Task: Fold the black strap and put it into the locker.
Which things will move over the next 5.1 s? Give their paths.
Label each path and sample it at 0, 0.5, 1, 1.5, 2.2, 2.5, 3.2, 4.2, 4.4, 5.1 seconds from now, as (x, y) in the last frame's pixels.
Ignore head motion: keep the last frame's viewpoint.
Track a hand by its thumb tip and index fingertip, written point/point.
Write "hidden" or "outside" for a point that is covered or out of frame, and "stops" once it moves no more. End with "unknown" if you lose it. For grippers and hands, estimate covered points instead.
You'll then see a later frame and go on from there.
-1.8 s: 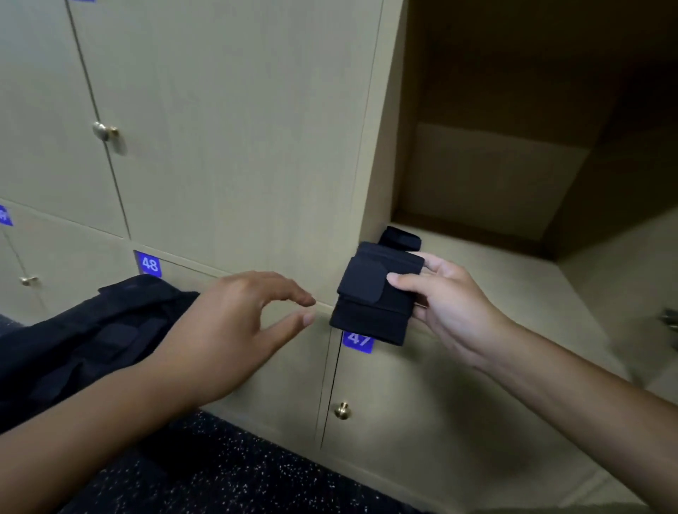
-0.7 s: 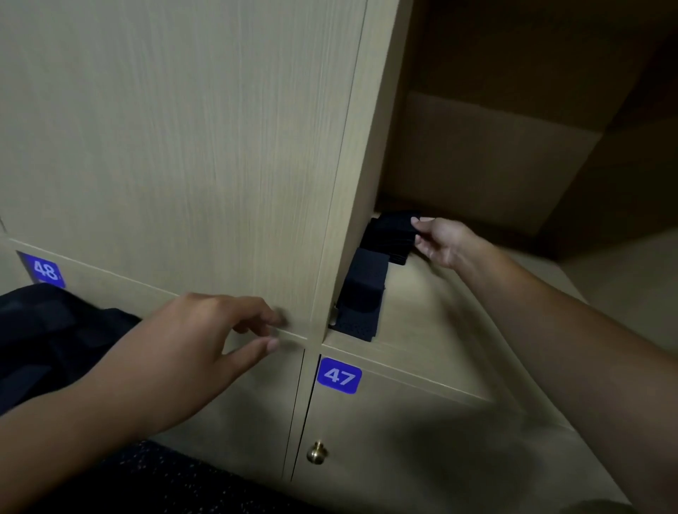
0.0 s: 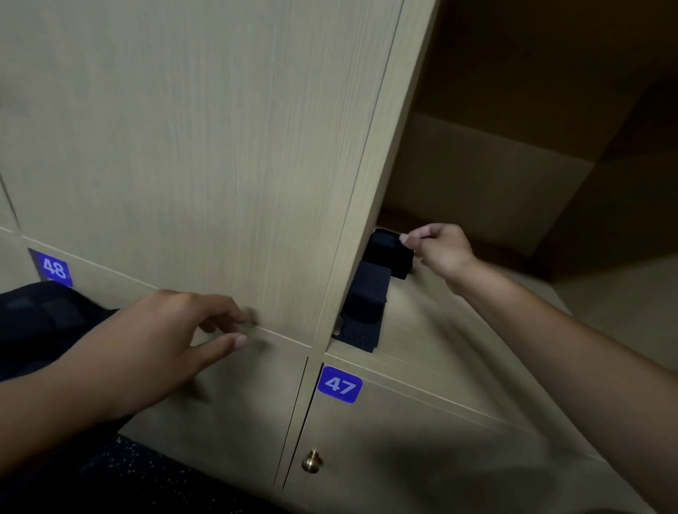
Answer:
black wrist wrap: hidden (117, 342) (96, 337) (109, 305) (291, 380) (302, 414) (375, 364) (396, 233) (389, 239) (387, 254)
left hand: (249, 332)/(249, 331) (118, 378)/(114, 328) (88, 332)/(65, 336) (86, 289)/(79, 307) (263, 373)/(265, 335) (278, 371)/(269, 304) (290, 347)/(278, 325) (97, 347)/(81, 321) (103, 343)/(87, 319) (65, 311)/(45, 323)
right hand: (401, 235)/(406, 239) (378, 309)/(376, 302) (328, 354)/(325, 349) (312, 371)/(307, 369) (317, 353)/(292, 333) (333, 358)/(308, 341) (394, 322)/(379, 319) (408, 236)/(411, 234) (409, 233)/(413, 241) (413, 241)/(411, 242)

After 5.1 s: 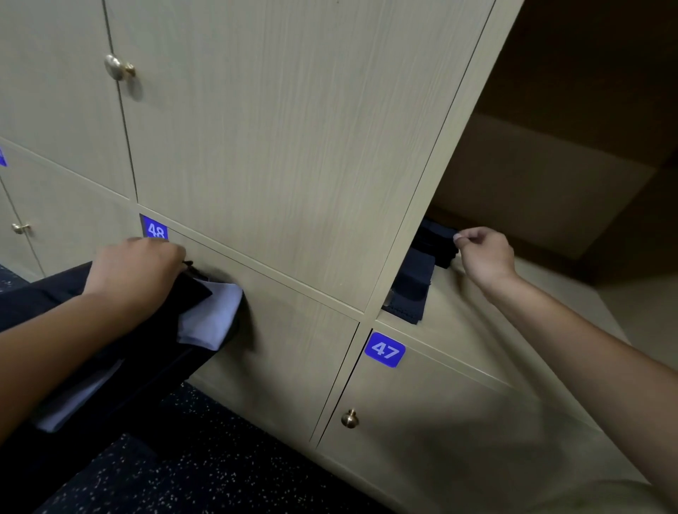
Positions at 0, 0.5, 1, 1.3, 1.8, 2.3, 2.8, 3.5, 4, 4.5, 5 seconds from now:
black wrist wrap: (178, 273) (185, 230) (289, 263) (328, 278) (364, 286) (397, 339) (404, 306) (494, 270) (476, 229) (453, 222) (450, 226)
black wrist wrap: hidden hidden hidden hidden hidden hidden hidden hidden (176, 269) (180, 259) (220, 246)
left hand: (175, 263)/(162, 271) (189, 197)/(184, 205) (286, 211)/(288, 231) (320, 237)/(324, 255) (323, 247)/(322, 252) (363, 312)/(356, 310) (355, 288)/(349, 286) (204, 287)/(197, 272) (209, 291)/(199, 275) (193, 279)/(190, 252) (211, 239)/(231, 224)
right hand: (459, 233)/(457, 234) (449, 235)/(438, 230) (351, 298)/(335, 306) (350, 281)/(330, 288) (369, 293)/(351, 285) (381, 303)/(379, 276) (401, 313)/(398, 271) (481, 261)/(484, 241) (473, 225)/(486, 223) (460, 227)/(467, 219) (459, 233)/(466, 226)

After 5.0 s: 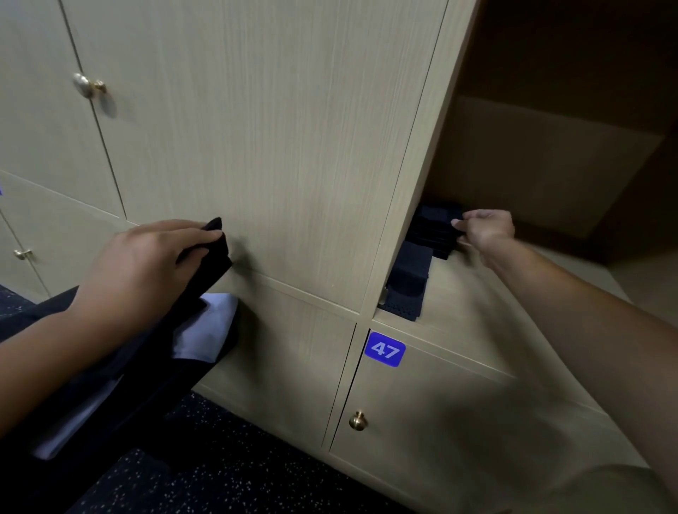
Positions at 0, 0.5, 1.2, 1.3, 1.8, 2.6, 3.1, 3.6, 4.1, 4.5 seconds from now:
black wrist wrap: (204, 258) (247, 262) (313, 292) (310, 296) (337, 291) (397, 290) (455, 255) (457, 208) (438, 208) (432, 214)
black wrist wrap: hidden hidden hidden hidden hidden hidden hidden hidden (129, 311) (114, 320)
left hand: (195, 251)/(214, 234) (240, 238)/(251, 219) (281, 242)/(306, 247) (282, 250)/(305, 257) (328, 298)/(340, 284) (251, 279)/(243, 283) (191, 306)/(173, 285) (181, 305)/(166, 294) (149, 321)/(151, 318) (145, 306)/(139, 310)
right hand: (456, 222)/(463, 214) (456, 215)/(465, 210) (332, 345)/(337, 275) (331, 339)/(332, 275) (384, 263)/(377, 251) (430, 266)/(430, 268) (484, 246)/(475, 245) (471, 211)/(478, 211) (456, 212)/(458, 211) (463, 207)/(470, 200)

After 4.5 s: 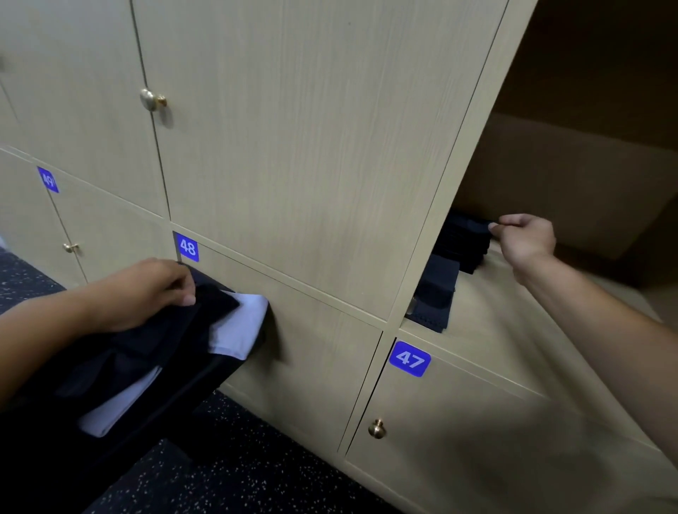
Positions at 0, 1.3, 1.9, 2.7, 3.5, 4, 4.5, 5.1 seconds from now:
black wrist wrap: (159, 313) (349, 310) (379, 324) (480, 271) (494, 224) (472, 228) stops
left hand: (186, 301)/(182, 305) (333, 246)/(335, 267) (352, 291)/(360, 295) (243, 313)/(236, 305) (169, 316)/(155, 307) (131, 311)/(127, 294) (120, 314)/(124, 296) (130, 271)/(139, 272)
right hand: (492, 223)/(499, 216) (369, 305)/(362, 281) (390, 295)/(394, 266) (494, 259)/(507, 241) (500, 224)/(507, 225) (487, 217)/(491, 215) (470, 219)/(497, 215) (460, 224)/(497, 210)

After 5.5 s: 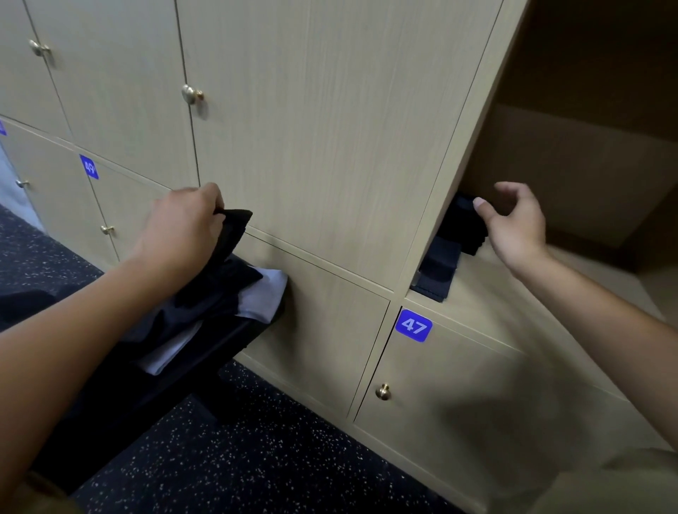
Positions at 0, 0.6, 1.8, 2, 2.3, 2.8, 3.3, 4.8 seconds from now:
black wrist wrap: (225, 235) (302, 221) (449, 251) (504, 217) (511, 193) (487, 197) (475, 204) (476, 206)
left hand: (213, 212)/(209, 210) (273, 194)/(268, 197) (400, 268)/(396, 270) (400, 275)/(396, 282) (393, 279)/(390, 286) (383, 286)/(379, 288) (369, 298)/(364, 299) (413, 325)/(411, 328)
right hand: (477, 199)/(494, 184) (365, 250)/(370, 230) (460, 250)/(465, 230) (517, 215)/(517, 208) (521, 183)/(537, 190) (502, 201)/(505, 195) (487, 201)/(507, 203) (490, 193)/(476, 199)

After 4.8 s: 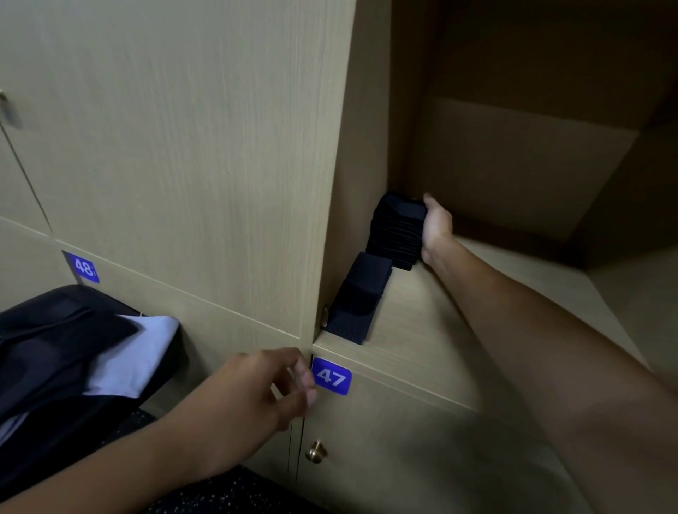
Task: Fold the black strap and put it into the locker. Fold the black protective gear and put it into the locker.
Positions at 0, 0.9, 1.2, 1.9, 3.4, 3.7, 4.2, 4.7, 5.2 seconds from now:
black wrist wrap: hidden hidden hidden hidden (189, 384) (244, 379) (355, 309) (334, 345) (445, 210)
left hand: (315, 389)/(313, 393) (97, 474)/(83, 489) outside outside (91, 410)/(101, 380) (183, 308)/(180, 313) (297, 277)/(301, 301) (346, 272)/(348, 292) (330, 288)/(316, 300)
right hand: (422, 196)/(408, 204) (298, 328)/(302, 326) (137, 465)/(157, 430) outside/(127, 462) (206, 356)/(209, 332) (252, 341)/(250, 321) (367, 296)/(367, 282) (361, 321)/(355, 304) (464, 222)/(461, 218)

